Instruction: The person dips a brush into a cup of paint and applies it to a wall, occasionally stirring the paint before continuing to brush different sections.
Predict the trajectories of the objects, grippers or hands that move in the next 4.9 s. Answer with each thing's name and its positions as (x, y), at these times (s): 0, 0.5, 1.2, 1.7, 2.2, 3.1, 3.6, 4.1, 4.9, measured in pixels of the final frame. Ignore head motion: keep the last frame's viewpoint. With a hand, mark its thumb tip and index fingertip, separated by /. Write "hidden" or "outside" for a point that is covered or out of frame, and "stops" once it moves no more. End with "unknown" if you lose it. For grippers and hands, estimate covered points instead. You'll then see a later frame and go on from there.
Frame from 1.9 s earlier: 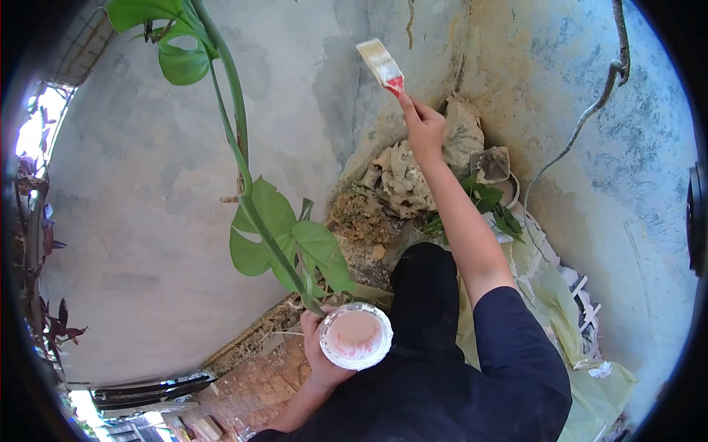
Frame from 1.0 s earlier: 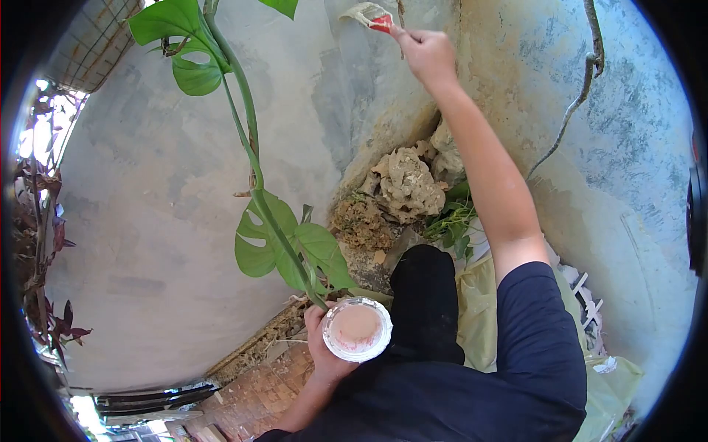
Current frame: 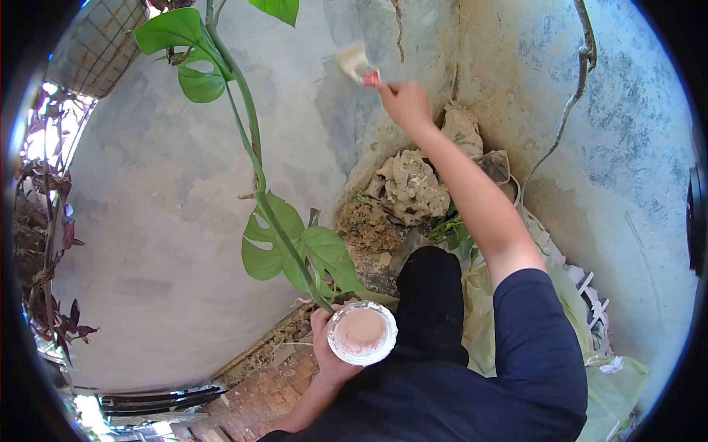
red-handled paintbrush: (365, 72) (355, 12) (371, 111) (365, 107) (353, 66) (349, 83) (370, 180) (418, 247) (365, 322)
plastic cup of paint: (362, 331) (363, 333) (362, 333) (361, 334) (362, 335) (363, 333) (364, 332) (372, 317) (377, 319)
green monstera vine: (261, 193) (262, 194) (264, 190) (260, 193) (249, 196) (251, 191) (257, 181) (334, 202) (350, 220)
left hand: (377, 343)/(353, 314) (379, 344)/(353, 316) (376, 343)/(352, 315) (375, 342)/(352, 314) (376, 341)/(353, 314) (377, 340)/(353, 312) (374, 339)/(350, 308) (380, 328)/(356, 299) (384, 326)/(363, 298)
right hand: (371, 84)/(383, 98) (370, 7)/(386, 34) (374, 114)/(394, 117) (374, 118)/(382, 128) (369, 67)/(376, 78) (364, 89)/(371, 103) (378, 183)/(384, 188) (448, 244)/(449, 215) (393, 333)/(396, 324)

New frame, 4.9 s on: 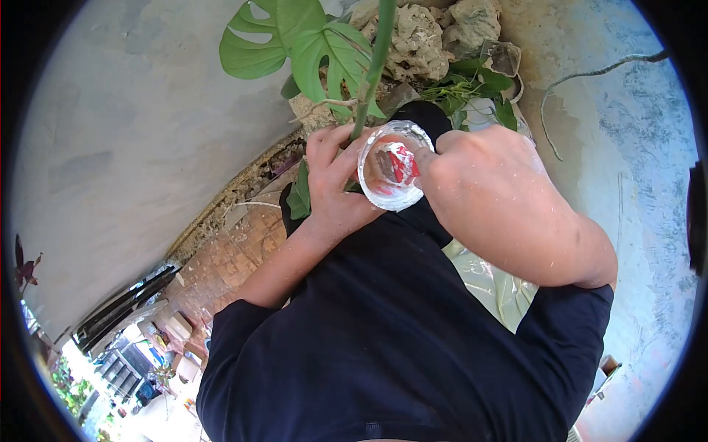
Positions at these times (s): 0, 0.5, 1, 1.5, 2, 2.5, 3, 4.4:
red-handled paintbrush: (398, 164) (425, 150) (473, 151) (503, 41) outside outside hidden hidden
plastic cup of paint: (394, 166) (386, 154) (383, 145) (380, 135) (373, 150) (369, 153) (369, 150) (373, 156)
green monstera vine: (384, 28) outside outside outside outside outside outside outside
left hand: (398, 177)/(383, 133) (390, 170)/(372, 124) (391, 165)/(365, 119) (391, 157)/(361, 117) (383, 166)/(359, 125) (379, 167)/(357, 127) (380, 163)/(358, 125) (387, 174)/(360, 135)
right hand: (441, 185)/(443, 174) (477, 164)/(476, 144) (516, 177)/(518, 151) (530, 75)/(526, 63) outside outside unknown

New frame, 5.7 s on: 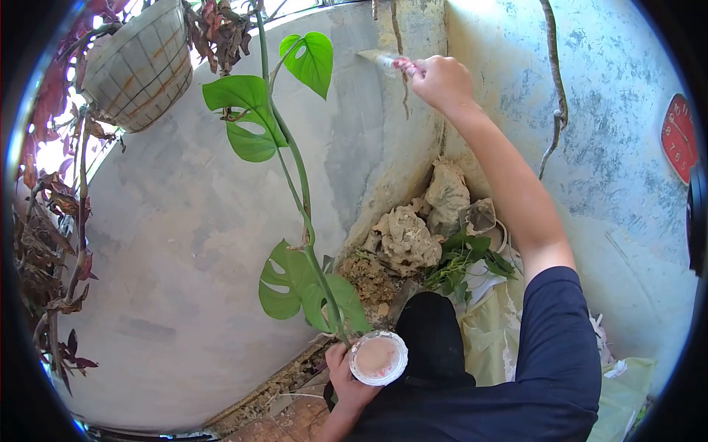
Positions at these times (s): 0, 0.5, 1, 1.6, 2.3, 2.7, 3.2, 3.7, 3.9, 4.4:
red-handled paintbrush: (393, 62) (378, 39) (381, 137) (384, 174) (437, 307) (384, 357) (375, 356) (405, 337) (418, 331) (436, 298)
plastic cup of paint: (377, 358) (378, 356) (380, 355) (379, 357) (382, 351) (383, 351) (384, 351) (379, 347) (377, 342) (369, 330)
green monstera vine: (309, 246) (310, 246) (308, 238) (301, 237) (334, 241) (346, 272) (349, 277) (333, 261) (329, 246) (307, 203)
left hand: (386, 366)/(365, 347) (388, 365)/(367, 346) (389, 364)/(369, 342) (388, 363)/(368, 343) (391, 362)/(366, 338) (392, 360)/(369, 336) (387, 357)/(371, 335) (390, 356)/(365, 332) (389, 353)/(362, 329) (381, 343)/(350, 323)
right hand: (415, 68)/(419, 75) (406, 51)/(411, 56) (398, 140)/(406, 137) (400, 187)/(398, 184) (478, 304)/(474, 290) (414, 354)/(418, 348) (401, 356)/(401, 353) (437, 330)/(433, 319) (450, 324)/(445, 318) (461, 302)/(455, 301)

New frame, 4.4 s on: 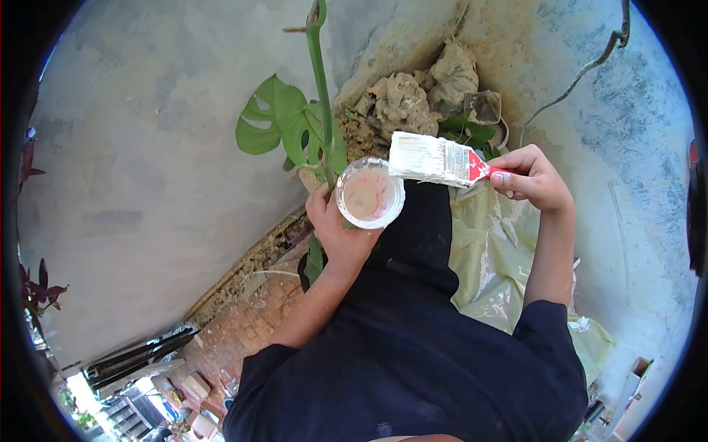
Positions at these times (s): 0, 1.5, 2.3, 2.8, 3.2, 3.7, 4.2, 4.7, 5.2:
red-handled paintbrush: (462, 165) (411, 13) (395, 34) (395, 16) (378, 70) (380, 35) (372, 90) (390, 29) (382, 82)
plastic cup of paint: (370, 193) (372, 217) (372, 223) stops
green monstera vine: (313, 31) (262, 92) (244, 94) (242, 92) (237, 93) (238, 85) (242, 77) stops
left hand: (382, 211)/(348, 182) (383, 226)/(355, 197) (380, 229)/(350, 198) (383, 230)/(357, 201) (379, 226)/(353, 198) (375, 230)/(345, 195) stops
right hand: (494, 177)/(482, 175) (423, 32)/(423, 28) (405, 51)/(407, 48) (409, 29)/(413, 30) (388, 84)/(392, 83) (393, 49)/(395, 49) (384, 104)/(386, 102) (399, 53)/(404, 42) (394, 92)/(396, 92)

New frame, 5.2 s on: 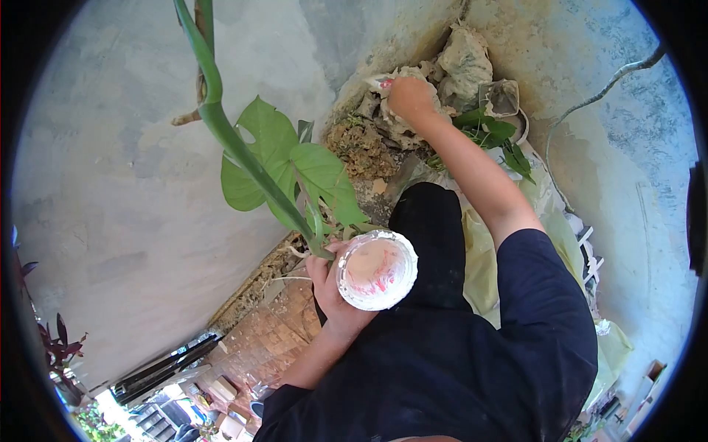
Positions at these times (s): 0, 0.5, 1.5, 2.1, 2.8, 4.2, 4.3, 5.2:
red-handled paintbrush: (382, 83) (399, 24) outside outside outside outside outside (491, 278)
plastic cup of paint: (376, 270) (370, 271) (377, 271) (383, 272) (384, 272) (384, 274) (383, 274) (391, 257)
green monstera vine: (210, 110) (187, 129) (219, 141) (229, 152) (254, 134) (258, 119) (259, 116) (291, 43)
left hand: (380, 272)/(345, 243) (376, 273)/(336, 242) (385, 274)/(356, 245) (394, 275)/(367, 250) (389, 277)/(368, 253) (393, 280)/(369, 254) (394, 279)/(368, 254) (399, 275)/(367, 240)
right hand: (396, 93)/(399, 93) (417, 49)/(415, 32) (432, 16)/(433, 6) outside (416, 5)/(419, 14) outside (379, 18)/(379, 7) (569, 292)/(568, 253)

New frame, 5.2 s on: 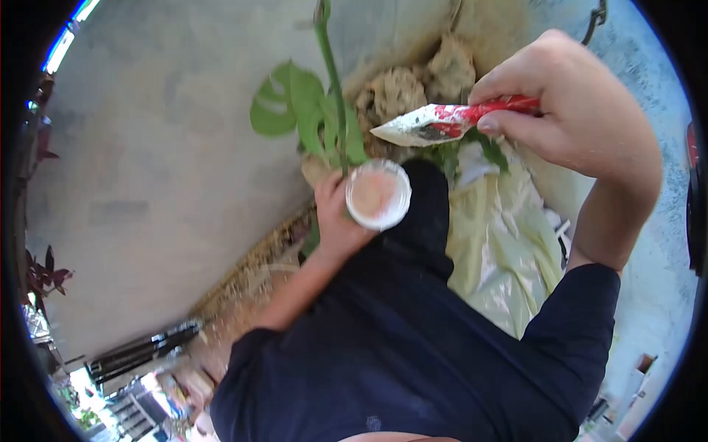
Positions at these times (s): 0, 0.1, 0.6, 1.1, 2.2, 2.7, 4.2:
red-handled paintbrush: (442, 122) (426, 153) (400, 176) (383, 190) (470, 93) outside outside
plastic cup of paint: (378, 194) (377, 196) (364, 200) (378, 199) (364, 188) (356, 198) (361, 204)
green monstera vine: (321, 28) (330, 53) (346, 91) (340, 92) (311, 51) (287, 68) (294, 71)
left hand: (384, 213)/(359, 177) (384, 211)/(360, 174) (386, 213)/(367, 174) (382, 210)/(367, 176) (374, 207)/(346, 175) (365, 214)/(340, 185) (371, 218)/(348, 189)
right hand: (495, 126)/(487, 106) (475, 152)/(464, 131) (389, 204)/(391, 205) (415, 177)/(413, 171) (510, 112)/(489, 116) outside outside

